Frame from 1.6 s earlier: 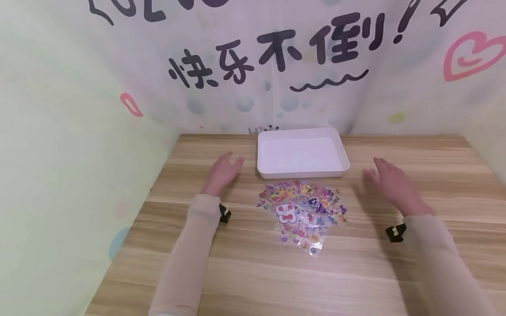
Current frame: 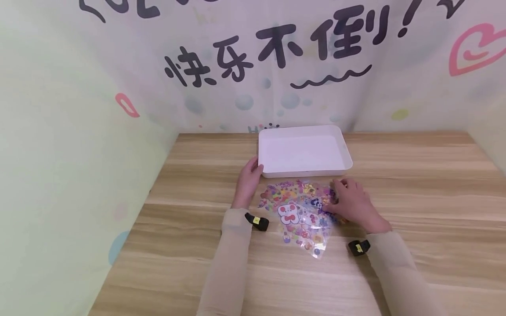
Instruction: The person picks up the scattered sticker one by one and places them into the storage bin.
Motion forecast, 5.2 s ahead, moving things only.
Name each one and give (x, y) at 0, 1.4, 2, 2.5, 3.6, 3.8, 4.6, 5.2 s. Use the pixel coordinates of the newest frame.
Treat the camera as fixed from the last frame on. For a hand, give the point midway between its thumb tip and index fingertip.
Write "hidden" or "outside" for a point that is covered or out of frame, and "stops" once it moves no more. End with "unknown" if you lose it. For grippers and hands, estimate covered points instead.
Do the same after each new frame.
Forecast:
clear sticker sheet with purple pony: (323, 207) (330, 211) (331, 212) (332, 210) (333, 195) (332, 189) (325, 171) (315, 160)
right hand: (327, 194) (342, 192) (344, 192) (346, 193) (353, 181) (353, 176) (349, 176) (337, 169)

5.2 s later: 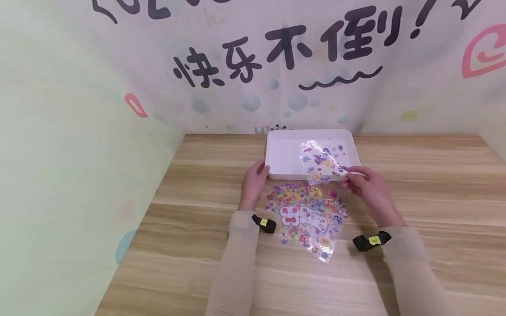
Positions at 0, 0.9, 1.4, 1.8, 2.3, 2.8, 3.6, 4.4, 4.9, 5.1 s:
clear sticker sheet with purple pony: (323, 162) (311, 150) (304, 146) (298, 144) (292, 144) (290, 146) (288, 153) (287, 157) stops
right hand: (346, 172) (328, 159) (321, 153) (317, 151) (310, 150) (305, 154) (301, 157) (299, 161) (300, 163) (298, 165)

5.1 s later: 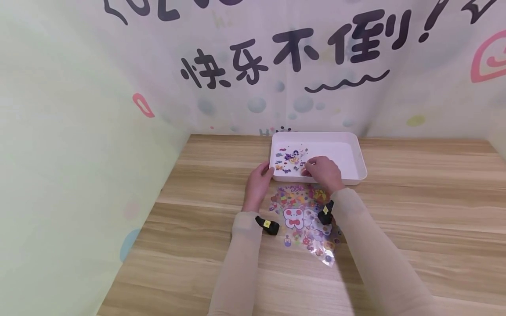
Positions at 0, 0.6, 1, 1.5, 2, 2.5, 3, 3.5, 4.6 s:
right hand: (303, 167) (307, 164) (311, 161) (309, 160) (308, 158) (318, 161) (328, 172) (333, 176) (330, 187)

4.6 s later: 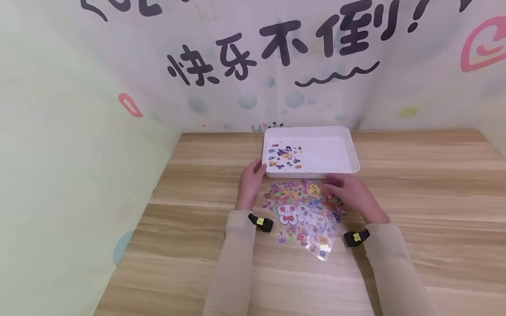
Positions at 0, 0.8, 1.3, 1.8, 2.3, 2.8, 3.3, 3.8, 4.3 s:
right hand: (323, 183) (329, 195) (330, 195) (333, 192) (338, 191) (338, 192) (336, 191) stops

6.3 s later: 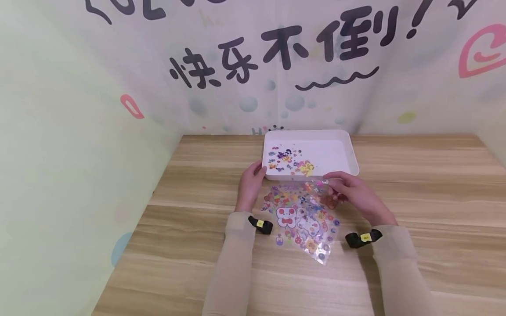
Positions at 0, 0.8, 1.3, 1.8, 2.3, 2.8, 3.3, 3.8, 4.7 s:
clear sticker sheet with yellow pony: (304, 182) (312, 165) (315, 157) (312, 149) (306, 146) (296, 145) (293, 147) (291, 151) (290, 156)
right hand: (327, 180) (332, 170) (334, 163) (330, 153) (323, 149) (312, 146) (308, 150) (305, 155) (302, 161)

